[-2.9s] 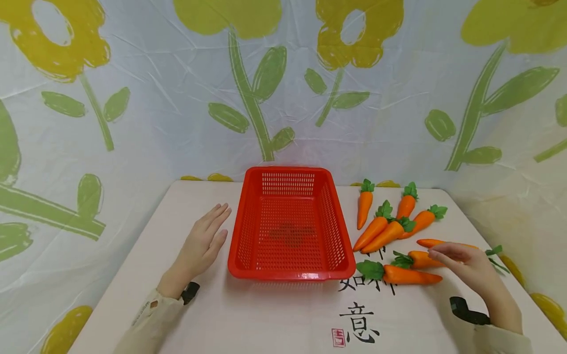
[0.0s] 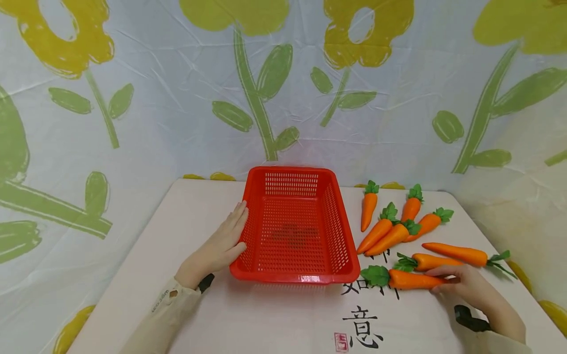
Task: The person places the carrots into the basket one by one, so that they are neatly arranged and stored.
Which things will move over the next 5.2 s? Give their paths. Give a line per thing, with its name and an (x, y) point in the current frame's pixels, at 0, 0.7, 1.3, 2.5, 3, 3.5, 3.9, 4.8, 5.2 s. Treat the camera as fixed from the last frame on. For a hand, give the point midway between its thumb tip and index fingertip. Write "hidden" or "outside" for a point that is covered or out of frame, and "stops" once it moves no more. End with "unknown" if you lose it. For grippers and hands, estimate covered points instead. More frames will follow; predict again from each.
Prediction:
orange toy carrot with green leaves: (410, 280) (413, 271) (409, 254) (374, 210) (350, 191) (319, 180) (300, 179) (286, 188) (284, 192)
right hand: (430, 284) (438, 275) (435, 259) (400, 217) (375, 197) (345, 183) (324, 182) (306, 189) (305, 191)

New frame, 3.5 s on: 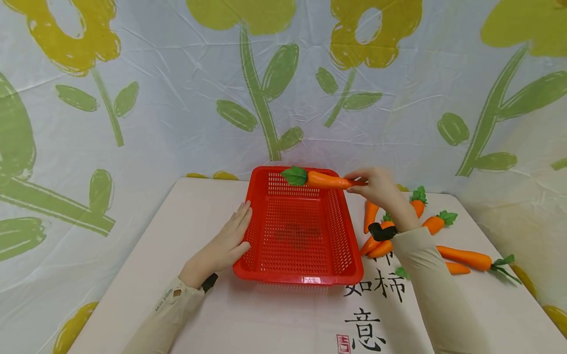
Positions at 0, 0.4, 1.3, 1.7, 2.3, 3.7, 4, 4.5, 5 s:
orange toy carrot with green leaves: (323, 181) (304, 180) (289, 188) (287, 192) (289, 197) stops
right hand: (349, 185) (328, 183) (310, 190) (308, 192) (308, 197) (306, 187) (305, 178) (316, 173) (348, 174)

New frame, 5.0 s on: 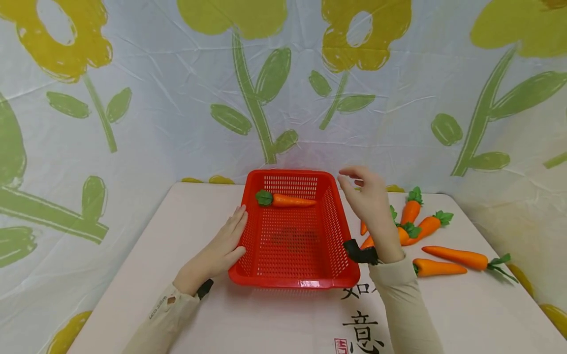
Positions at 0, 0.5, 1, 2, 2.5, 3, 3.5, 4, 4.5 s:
orange toy carrot with green leaves: (400, 235) (400, 235) (400, 235) (400, 235) (389, 242) (388, 243) (389, 244) (390, 241) (392, 235)
right hand: (341, 175) (378, 192) (398, 202) (404, 234) (403, 238) (400, 240) (403, 240) (404, 238) (405, 233)

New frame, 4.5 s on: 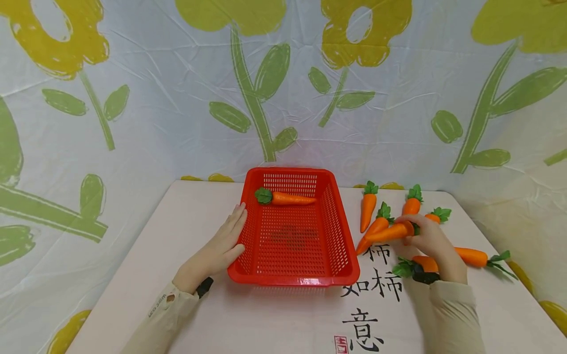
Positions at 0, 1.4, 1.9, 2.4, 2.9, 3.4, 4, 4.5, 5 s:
orange toy carrot with green leaves: (392, 233) (384, 212) (376, 199) (363, 184) (341, 174) (316, 170) (294, 182) (293, 191) (291, 203)
right hand: (405, 231) (396, 215) (387, 201) (372, 185) (351, 174) (328, 172) (307, 182) (304, 191) (303, 203)

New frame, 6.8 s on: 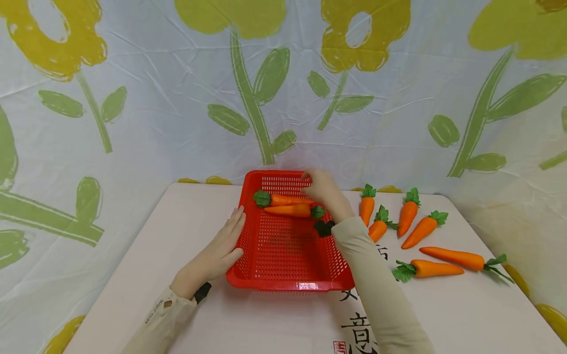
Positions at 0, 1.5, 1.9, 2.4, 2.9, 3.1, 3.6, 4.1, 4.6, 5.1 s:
orange toy carrot with green leaves: (429, 268) (429, 268) (429, 268) (429, 268) (431, 271) (432, 271) (431, 269) (430, 262) (424, 250) (414, 238)
right hand: (304, 185) (426, 206) (451, 239) (451, 263) (451, 273) (451, 273) (450, 273) (450, 265) (440, 257) (435, 245)

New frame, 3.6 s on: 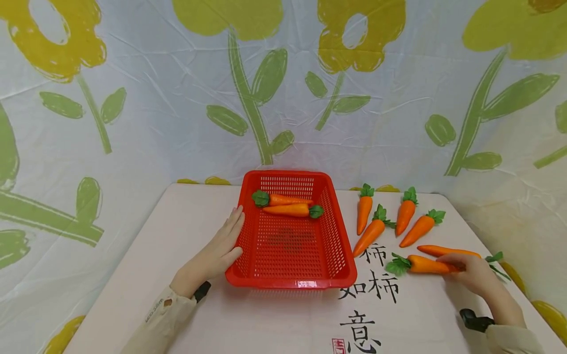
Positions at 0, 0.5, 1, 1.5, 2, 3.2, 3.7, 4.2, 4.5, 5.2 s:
orange toy carrot with green leaves: (425, 265) (424, 258) (417, 246) (407, 234) (393, 221) (330, 187) (300, 189) (284, 194) (280, 201) (278, 215)
right hand: (447, 271) (447, 263) (437, 254) (432, 242) (417, 229) (353, 193) (323, 192) (306, 196) (301, 201) (296, 214)

